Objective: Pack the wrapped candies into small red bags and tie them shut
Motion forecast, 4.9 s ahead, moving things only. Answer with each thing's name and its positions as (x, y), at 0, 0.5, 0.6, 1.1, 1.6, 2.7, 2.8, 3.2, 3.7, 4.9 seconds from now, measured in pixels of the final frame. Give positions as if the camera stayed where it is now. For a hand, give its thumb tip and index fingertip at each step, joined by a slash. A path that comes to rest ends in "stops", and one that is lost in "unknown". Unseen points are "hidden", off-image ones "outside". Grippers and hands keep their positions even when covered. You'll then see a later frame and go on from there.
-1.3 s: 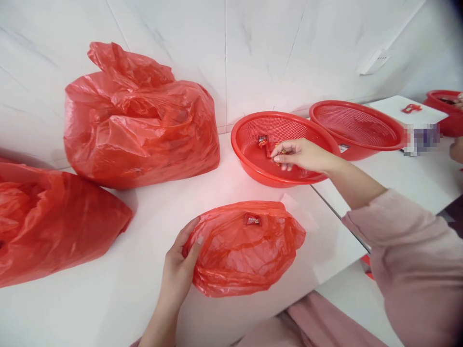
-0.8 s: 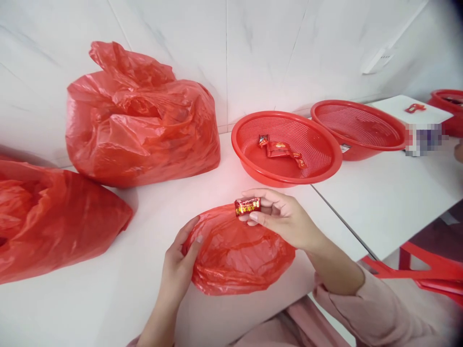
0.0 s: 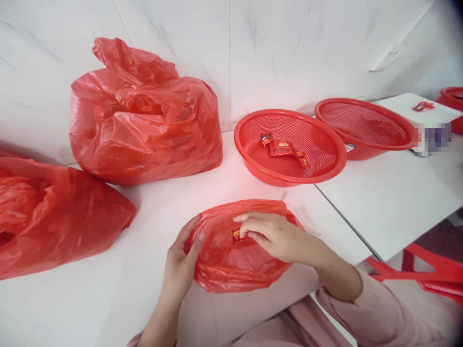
orange-red wrapped candy: (304, 162) (304, 162) (304, 162) (279, 154) (256, 200) (228, 217) stops
red snack packet with white floral label: (281, 148) (281, 148) (281, 148) (281, 148) (281, 148) (276, 148) (276, 148) (272, 149) (234, 233) (234, 236)
orange-red wrapped candy: (300, 154) (300, 154) (300, 154) (300, 154) (300, 154) (300, 154) (300, 154) (300, 154) (300, 154) (282, 159)
right hand: (254, 232)/(243, 244) (301, 159)/(299, 148) (301, 167)/(298, 160) (280, 162)/(276, 160) (260, 211)/(251, 198) (283, 162)/(280, 152) unknown

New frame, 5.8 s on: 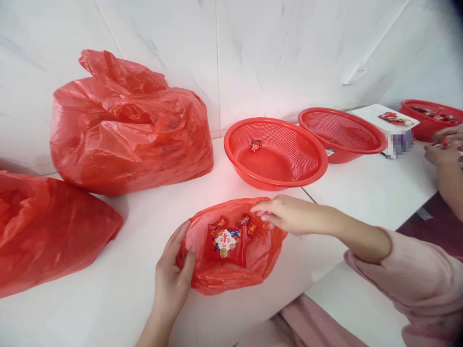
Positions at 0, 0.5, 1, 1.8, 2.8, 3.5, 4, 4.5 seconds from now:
small red plastic bag: (233, 248) (232, 248) (232, 249) (227, 243) (228, 241) (230, 243) (210, 256) (191, 232)
red and black wrapped candy: (255, 146) (255, 144) (259, 155) (266, 214) (253, 215) (265, 222) hidden hidden
left hand: (194, 244)/(190, 222) (192, 244)/(186, 223) (192, 245)/(188, 224) (193, 243)/(189, 223) (193, 243)/(189, 223) (165, 245)/(170, 232) (78, 231)/(90, 216) (56, 218)/(46, 205)
right hand: (263, 218)/(251, 220) (261, 150)/(257, 145) (257, 157)/(258, 157) (264, 218)/(251, 210) (267, 216)/(246, 204) (301, 195)/(280, 177) (292, 192)/(291, 196) (292, 158)/(299, 161)

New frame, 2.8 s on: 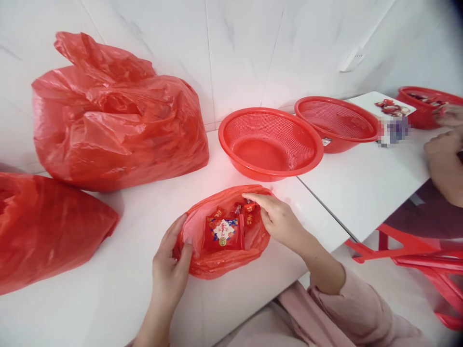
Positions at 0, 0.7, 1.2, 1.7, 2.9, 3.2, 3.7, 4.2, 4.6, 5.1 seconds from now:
small red plastic bag: (224, 233) (225, 234) (205, 247) (182, 223) (168, 275) (164, 272) (153, 298) (179, 281) (200, 246) (203, 245)
red and black wrapped candy: (250, 206) (260, 212) hidden hidden hidden hidden hidden hidden hidden hidden
left hand: (190, 236)/(185, 217) (160, 239)/(165, 226) (64, 226)/(77, 212) (36, 214)/(27, 201) (157, 169)/(189, 177) (144, 175)/(166, 176) (172, 229)/(180, 235) (168, 213)/(185, 194) (141, 263)/(154, 242) (169, 220)/(181, 219)
right hand: (263, 207)/(242, 196) (296, 184)/(275, 167) (287, 182)/(286, 185) (284, 144)/(292, 147) (174, 188)/(175, 170) (176, 185)/(187, 180) (167, 260)/(165, 242) (181, 216)/(171, 231) (243, 198)/(245, 210) (219, 208)/(217, 212)

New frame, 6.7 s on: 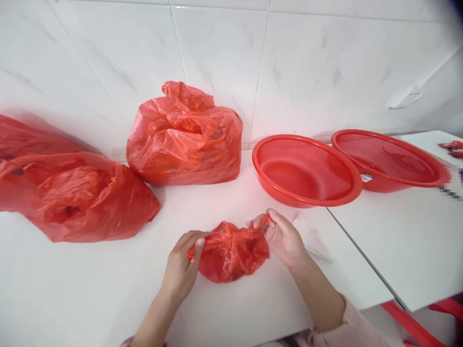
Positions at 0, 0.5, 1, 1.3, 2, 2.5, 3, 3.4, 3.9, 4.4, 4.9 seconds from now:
small red plastic bag: (231, 253) (234, 253) (238, 262) (236, 264) (225, 239) (220, 252) (222, 250) (218, 264) (216, 271) (214, 269) (235, 253)
left hand: (202, 238)/(212, 236) (186, 266)/(183, 288) (236, 236)/(238, 225) (227, 227)/(226, 248) (224, 237)/(226, 236) (217, 238)/(218, 236) (215, 235)/(217, 237) (217, 243)/(220, 243) (216, 247)/(218, 246) (208, 236)/(206, 240) (219, 232)/(221, 219)
right hand: (268, 210)/(265, 224) (269, 206)/(278, 221) (220, 215)/(223, 231) (220, 212)/(218, 219) (237, 243)/(242, 249) (226, 241)/(220, 232) (227, 232)/(223, 238) (228, 244)/(223, 247) (231, 258)/(234, 262) (241, 268)/(240, 273) (242, 236)/(237, 234)

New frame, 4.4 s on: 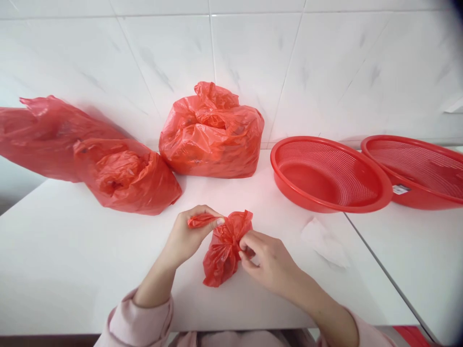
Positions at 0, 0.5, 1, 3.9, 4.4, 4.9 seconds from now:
small red plastic bag: (226, 249) (245, 241) (243, 246) hidden hidden hidden
red plastic mesh basket: (331, 174) (331, 174) (331, 174) (331, 174) (341, 170) (420, 170)
red mesh basket with white sticker: (417, 172) (417, 172) (417, 172) (441, 173) outside outside
left hand: (224, 219)/(221, 222) (234, 216)/(236, 207) (252, 256)/(239, 216) unknown
right hand: (249, 254)/(248, 258) (253, 227)/(249, 224) (255, 234)/(254, 236) (428, 195)/(455, 195) outside outside

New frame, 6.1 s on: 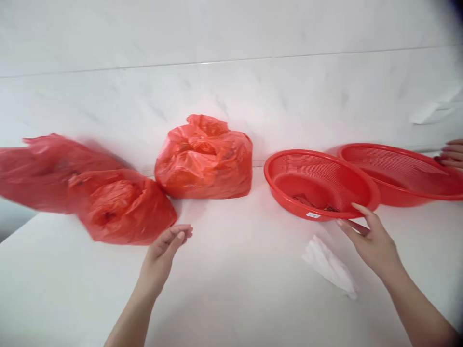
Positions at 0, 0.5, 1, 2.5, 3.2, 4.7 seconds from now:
small red plastic bag: hidden (110, 201) (211, 245) (243, 248) (241, 239) (241, 243)
left hand: (184, 230)/(188, 229) (120, 196)/(109, 195) (199, 235)/(192, 242) (213, 248)/(209, 238) (191, 238)/(187, 229) (238, 276)/(241, 255)
right hand: (338, 219)/(351, 206) (317, 243)/(319, 234) (256, 253)/(256, 228) (267, 216)/(263, 216) (272, 214)/(273, 212) (263, 271)/(245, 238)

